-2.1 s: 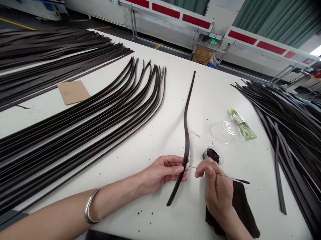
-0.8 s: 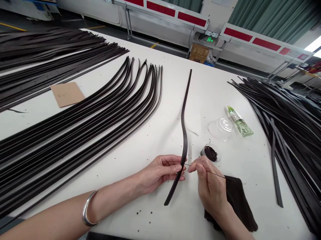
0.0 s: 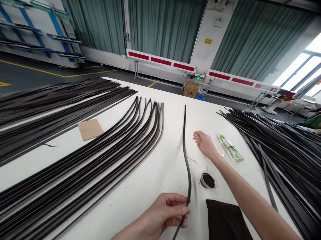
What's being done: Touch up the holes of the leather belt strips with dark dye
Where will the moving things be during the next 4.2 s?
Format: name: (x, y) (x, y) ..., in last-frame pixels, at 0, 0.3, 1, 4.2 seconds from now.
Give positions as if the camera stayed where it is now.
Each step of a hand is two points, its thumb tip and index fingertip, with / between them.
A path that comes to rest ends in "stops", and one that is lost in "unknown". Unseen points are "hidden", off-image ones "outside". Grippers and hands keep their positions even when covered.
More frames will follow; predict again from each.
dark leather belt strip: (186, 157) (181, 167) (155, 173) (146, 166)
right hand: (194, 136)/(193, 137) (171, 128)/(175, 127) (181, 123)/(182, 123) (241, 157)/(228, 157)

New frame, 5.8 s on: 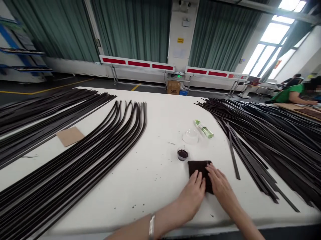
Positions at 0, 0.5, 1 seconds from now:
dark brown cloth: (202, 173) (209, 168) (209, 168)
left hand: (205, 195)/(207, 181) (179, 211)/(186, 204) (162, 192)/(171, 180)
right hand: (213, 177)/(205, 167) (195, 159)/(197, 142) (193, 162)/(194, 165)

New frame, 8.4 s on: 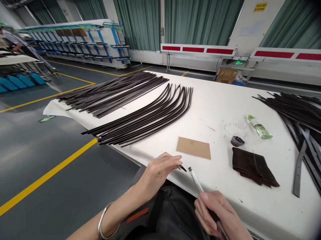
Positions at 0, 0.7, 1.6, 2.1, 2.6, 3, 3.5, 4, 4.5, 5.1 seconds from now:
brown-covered notebook: (194, 148) (194, 148) (194, 146) (194, 146) (192, 145) (192, 145) (188, 144) (180, 145) (187, 139) (187, 145)
clear ballpoint pen: (207, 200) (206, 178) (227, 172) (220, 168) (215, 168) (215, 168) (207, 168) (207, 167) (228, 143) (211, 138)
left hand: (176, 168)/(184, 165) (186, 151)/(199, 149) (184, 150)/(190, 141) (182, 148)/(188, 144) (181, 143)/(180, 147) (180, 143)/(180, 148) (176, 143)/(175, 148) (180, 158)/(190, 152) (191, 149)/(191, 149) (196, 161)/(197, 152)
right hand: (202, 192)/(217, 230) (199, 166)/(208, 192) (224, 156)/(221, 153) (214, 154)/(212, 150) (208, 154)/(206, 150) (209, 154)/(206, 150) (205, 157)/(203, 147) (206, 158)/(202, 150) (212, 129)/(209, 127) (196, 134)/(197, 139)

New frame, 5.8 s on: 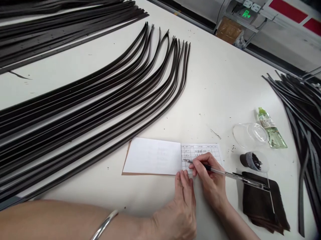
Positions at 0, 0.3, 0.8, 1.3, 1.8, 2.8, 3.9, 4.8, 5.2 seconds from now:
clear ballpoint pen: (227, 174) (229, 179) (227, 179) (228, 179) (229, 179) (231, 182) (232, 182) (251, 187) (242, 175)
left hand: (194, 211)/(196, 187) (195, 213)/(197, 188) (195, 212)/(195, 188) (194, 210)/(198, 185) (194, 210)/(197, 185) (195, 206)/(197, 183) (195, 204)/(197, 183) (195, 196)/(196, 181) (204, 200)/(205, 180)
right hand: (196, 161)/(195, 165) (197, 165)/(197, 173) (195, 165)/(196, 172) (196, 165)/(197, 172) (197, 164)/(199, 172) (200, 166)/(200, 173) (200, 165)/(201, 172) (223, 158)/(221, 157) (211, 162)/(212, 169)

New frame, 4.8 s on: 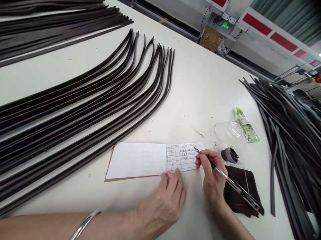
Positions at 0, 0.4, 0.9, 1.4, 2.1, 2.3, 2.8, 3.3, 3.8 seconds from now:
clear ballpoint pen: (227, 179) (221, 169) (219, 172) (220, 172) (221, 173) (221, 172) (221, 171) (230, 172) (222, 172)
left hand: (181, 194)/(182, 180) (190, 197)/(191, 178) (188, 196)/(190, 178) (188, 196)/(190, 178) (186, 194)/(189, 177) stops
right hand: (204, 155)/(203, 154) (195, 160)/(196, 167) (193, 161)/(194, 167) (194, 162)/(195, 168) (196, 161)/(197, 166) (195, 161)/(196, 167) (196, 160)/(196, 167) (203, 159)/(203, 166) (197, 161)/(197, 166)

